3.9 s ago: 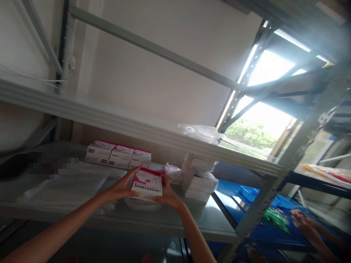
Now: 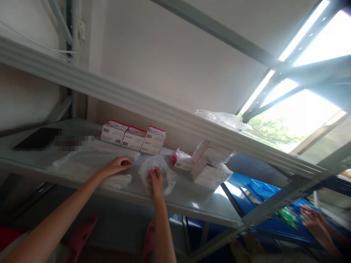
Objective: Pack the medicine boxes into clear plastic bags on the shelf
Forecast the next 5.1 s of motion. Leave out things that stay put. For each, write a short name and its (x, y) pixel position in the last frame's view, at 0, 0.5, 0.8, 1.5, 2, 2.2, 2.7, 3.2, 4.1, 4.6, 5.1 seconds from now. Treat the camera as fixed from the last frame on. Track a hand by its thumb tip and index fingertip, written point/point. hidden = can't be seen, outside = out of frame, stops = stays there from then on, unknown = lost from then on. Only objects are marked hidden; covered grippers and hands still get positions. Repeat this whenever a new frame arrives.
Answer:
clear plastic bag: (157, 175) (148, 174) (148, 173) (158, 168) (166, 183) (165, 185) (160, 186) (150, 194) (157, 173) (155, 169) (160, 173)
left hand: (132, 166)/(131, 167) (131, 167)/(130, 170) (130, 166)/(128, 167) (139, 155)/(139, 149) (145, 170)/(146, 165) (145, 166)/(143, 168) (146, 161)/(144, 161) (143, 164)/(140, 166) (144, 157)/(140, 158) (145, 153)/(143, 151) (158, 181)/(158, 180)
right hand: (151, 171)/(149, 172) (140, 167)/(139, 167) (146, 168)/(144, 166) (195, 170)/(196, 166) (203, 180)/(206, 170) (207, 181)/(207, 177) (199, 193)/(200, 183) (189, 201)/(191, 203) (190, 171)/(190, 169) (166, 179)/(165, 177) (165, 183)/(168, 186)

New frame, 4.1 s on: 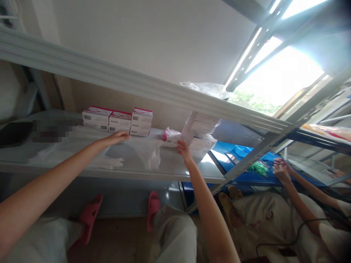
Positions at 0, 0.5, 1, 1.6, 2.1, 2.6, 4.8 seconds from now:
clear plastic bag: (149, 152) (147, 148) (151, 151) (152, 156) (151, 153) (147, 153) (154, 160)
left hand: (131, 137)/(128, 139) (132, 134)/(130, 132) (147, 157)/(147, 155) (146, 158)/(146, 159) (128, 142)/(129, 142) (117, 155)/(121, 156) (134, 141)/(133, 141)
right hand: (178, 144)/(178, 142) (155, 153)/(155, 153) (153, 157)/(158, 160) (152, 163)/(155, 162) (172, 163)/(172, 163) (179, 167)/(182, 167) (138, 179)/(137, 179)

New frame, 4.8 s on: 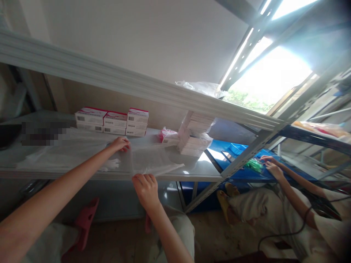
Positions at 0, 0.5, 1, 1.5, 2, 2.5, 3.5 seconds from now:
clear plastic bag: (151, 160) (154, 159) (156, 157) (154, 159) (158, 159) (163, 159) (160, 160)
left hand: (130, 141)/(129, 142) (139, 153)/(143, 150) (141, 157)/(142, 150) (144, 158)/(142, 151) (133, 151)/(140, 144) (145, 151)/(142, 146) (144, 153)/(141, 145)
right hand: (134, 180)/(133, 180) (130, 175)/(128, 172) (141, 164)/(144, 156) (168, 168)/(173, 161) (144, 149)/(143, 139) (148, 150)/(148, 145) (143, 157)/(145, 148)

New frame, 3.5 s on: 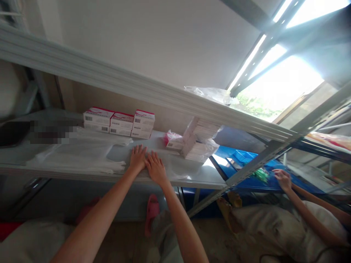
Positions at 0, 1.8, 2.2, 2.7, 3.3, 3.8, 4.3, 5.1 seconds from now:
clear plastic bag: (165, 164) (154, 165) (151, 167) (152, 175) (84, 155) (80, 154) (76, 156) (78, 153)
left hand: (149, 156)/(146, 148) (129, 204)/(135, 206) (132, 182)/(137, 184) (129, 191)/(134, 198) (45, 162)/(52, 165) (30, 163)/(36, 165) (43, 161)/(28, 153) (50, 156)/(31, 152)
right hand: (148, 161)/(150, 152) (173, 150)/(175, 144) (137, 149)/(139, 146) (143, 146)/(145, 148) (86, 125)/(91, 127) (76, 127)/(80, 127) stops

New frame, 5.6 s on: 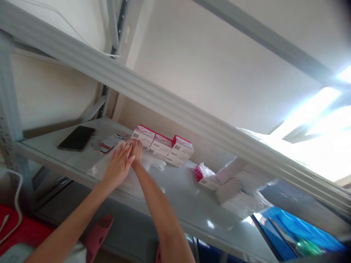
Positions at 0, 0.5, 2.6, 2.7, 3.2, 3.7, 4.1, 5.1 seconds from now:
clear plastic bag: (124, 170) (126, 173) (112, 163) stops
white and pink medicine box: (207, 178) (207, 178) (207, 178) (207, 178) (209, 180) (207, 179) (201, 186) (200, 201)
clear plastic bag: (207, 171) (207, 171) (207, 171) (207, 171) (208, 174) (205, 173) (198, 178) (198, 191)
left hand: (130, 157)/(131, 146) (127, 165)/(126, 157) (191, 176)/(193, 172) (196, 178)/(198, 175) (217, 180)/(217, 178) (210, 176)/(211, 177) (204, 178)/(206, 180) (184, 178)/(187, 169)
right hand: (131, 143)/(130, 141) (132, 154)/(134, 148) (195, 208)/(198, 196) (195, 208)/(198, 196) (197, 210)/(196, 198) (220, 178)/(216, 173) (210, 181)/(208, 179) (228, 201)/(222, 197)

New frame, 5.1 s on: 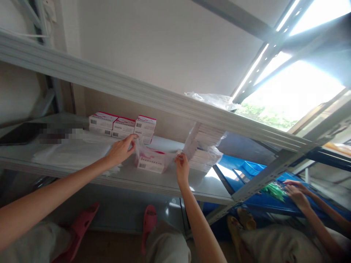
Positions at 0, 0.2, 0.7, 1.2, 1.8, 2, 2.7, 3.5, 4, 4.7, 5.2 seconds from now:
white and pink medicine box: (151, 161) (152, 160) (151, 161) (151, 160) (154, 159) (153, 160) (152, 159) (152, 162) (152, 158) (153, 159) (159, 148)
clear plastic bag: (157, 157) (156, 157) (155, 160) (154, 166) (155, 168) (154, 168) (151, 165) (150, 173) (150, 170) stops
left hand: (133, 145)/(136, 138) (136, 151)/(140, 146) (138, 158)/(141, 162) (135, 169)/(139, 171) (147, 167)/(154, 161) (146, 165)/(153, 156) (146, 145)/(150, 150) (135, 184)/(138, 172) (151, 164)/(151, 146) (147, 167)/(150, 147) (151, 155)/(156, 135)
right hand: (178, 157)/(176, 156) (189, 159)/(189, 152) (165, 160)/(162, 158) (162, 174)/(160, 174) (164, 163)/(162, 161) (160, 159)/(157, 157) (165, 155)/(161, 154) (161, 191)/(161, 177) (154, 169)/(157, 148) (158, 171)/(161, 151) (164, 159)/(171, 140)

